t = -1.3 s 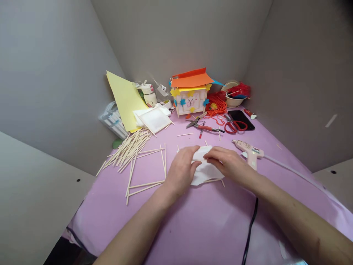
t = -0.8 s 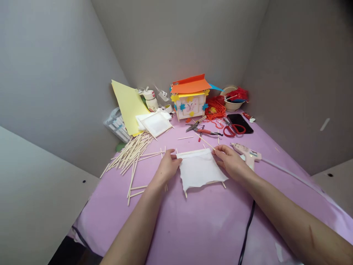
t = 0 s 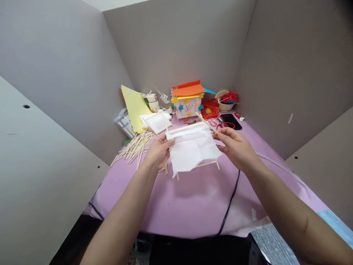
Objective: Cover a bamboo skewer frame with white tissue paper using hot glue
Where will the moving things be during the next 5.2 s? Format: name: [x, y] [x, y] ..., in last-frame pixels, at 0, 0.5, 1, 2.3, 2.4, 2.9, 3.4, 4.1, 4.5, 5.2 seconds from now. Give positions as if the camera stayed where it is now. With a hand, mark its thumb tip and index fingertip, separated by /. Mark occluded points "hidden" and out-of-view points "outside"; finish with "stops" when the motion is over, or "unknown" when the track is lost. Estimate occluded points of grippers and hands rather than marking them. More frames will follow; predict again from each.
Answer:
bamboo frame with white tissue paper: [192, 148] [197, 155] [194, 158] stops
single bamboo skewer: [206, 122] [195, 145] [193, 158] [197, 166] [199, 166] [200, 165] [195, 168] [198, 166] [197, 164] [192, 168]
left hand: [179, 140]/[177, 134] [193, 161]/[194, 155] [193, 172]/[196, 173] [193, 171]/[197, 168] [192, 171]/[197, 168] [192, 169]/[197, 167] [192, 176]/[197, 170] [190, 175]/[195, 168] [190, 173]/[196, 166] [179, 172]/[182, 170]
right hand: [216, 134]/[217, 136] [209, 145]/[207, 146] [205, 154]/[202, 156] [206, 164]/[206, 169] [206, 165]/[206, 169] [211, 163]/[210, 166] [210, 165]/[209, 169] [211, 165]/[207, 168] [209, 166]/[205, 165] [205, 168]/[201, 171]

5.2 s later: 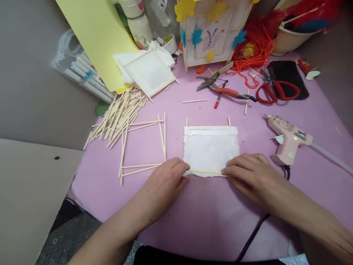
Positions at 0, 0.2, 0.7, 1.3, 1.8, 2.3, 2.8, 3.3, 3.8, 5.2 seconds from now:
single bamboo skewer: [207, 172] [207, 172] [209, 171] [215, 170] [219, 170] [218, 172] [217, 172] [226, 174] [175, 158] hidden
red-handled pruning shears: [217, 88] [217, 88] [217, 88] [217, 88] [217, 88] [217, 88] [217, 88] [217, 88] [225, 78] [205, 198]
left hand: [185, 177]/[191, 173] [186, 175]/[191, 174] [198, 175]/[201, 172] [205, 169]/[204, 173] [204, 176]/[207, 177] [204, 180]/[208, 178] [207, 167]/[210, 168] [215, 172]/[221, 175] [171, 163]/[183, 159] outside/[168, 226]
right hand: [230, 176]/[222, 178] [229, 177]/[222, 176] [222, 162]/[217, 164] [217, 158]/[218, 161] [217, 158]/[218, 160] [218, 156]/[217, 158] [221, 156]/[218, 158] [233, 139]/[229, 138] [231, 84]/[226, 96] outside

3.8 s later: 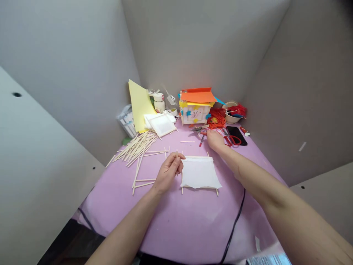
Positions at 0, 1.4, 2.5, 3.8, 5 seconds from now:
red-handled pruning shears: [204, 131] [196, 196] [185, 244] [183, 255] [190, 219]
left hand: [180, 158]/[184, 160] [172, 207]/[176, 193] [157, 246]/[163, 262] [156, 250]/outside [165, 217]/[172, 212]
right hand: [204, 134]/[204, 139] outside/[180, 219] [210, 264]/[193, 235] outside [208, 227]/[197, 203]

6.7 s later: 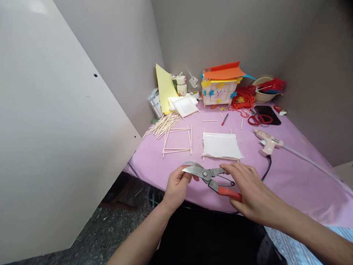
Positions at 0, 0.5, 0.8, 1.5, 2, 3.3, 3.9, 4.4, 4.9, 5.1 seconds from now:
red-handled pruning shears: [211, 180] [212, 184] [213, 184] [216, 111] [220, 116] stops
left hand: [192, 169]/[198, 174] [191, 173]/[198, 175] [193, 173]/[197, 180] [223, 141]/[227, 142] [220, 139]/[225, 129] [212, 152]/[214, 153] [214, 149]/[214, 152] [208, 147]/[213, 148] [212, 152]/[212, 155] [212, 151]/[210, 156]
right hand: [234, 191]/[219, 169] [238, 196]/[218, 175] [235, 194]/[219, 179] [221, 115]/[218, 108] [226, 131]/[223, 130] [234, 152]/[233, 156] [236, 150]/[235, 155] [233, 152]/[231, 153] [231, 152]/[230, 155] [231, 152]/[230, 156]

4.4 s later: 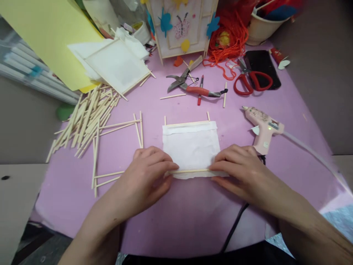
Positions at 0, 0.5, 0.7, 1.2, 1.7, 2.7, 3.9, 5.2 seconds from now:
bamboo frame with white tissue paper: [191, 149] [191, 149] [191, 149] [190, 147] [190, 147] [190, 146] [192, 148] [189, 139]
left hand: [171, 174]/[180, 172] [179, 176]/[179, 178] [178, 175]/[177, 180] [179, 170]/[179, 173] [178, 171]/[179, 172] [195, 183]/[194, 156] [184, 182]/[183, 178] [181, 160]/[185, 158]
right hand: [213, 174]/[210, 173] [210, 173]/[208, 174] [210, 171]/[208, 176] [211, 166]/[209, 171] [213, 167]/[210, 173] [196, 183]/[194, 156] [205, 177]/[203, 177] [208, 154]/[207, 157]

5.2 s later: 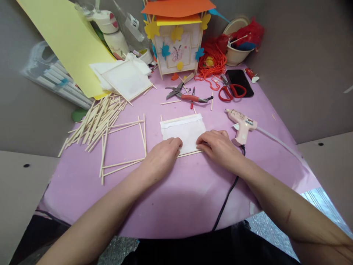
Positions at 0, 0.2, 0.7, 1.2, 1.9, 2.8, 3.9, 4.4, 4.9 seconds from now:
pink hot glue gun: [243, 123] [243, 123] [242, 121] [244, 122] [252, 155] [240, 158] [240, 158] [241, 158] [236, 158]
left hand: [177, 150]/[180, 149] [177, 149]/[182, 146] [177, 148]/[181, 147] [184, 151]/[183, 153] [189, 150]/[192, 150] [191, 147]/[194, 149] stops
right hand: [199, 144]/[199, 148] [200, 144]/[200, 145] [236, 136]/[245, 142] [239, 136]/[242, 140] [237, 170]/[237, 169] [229, 172]/[237, 182] [228, 171]/[237, 183] [227, 172]/[236, 184] [223, 171]/[232, 182]

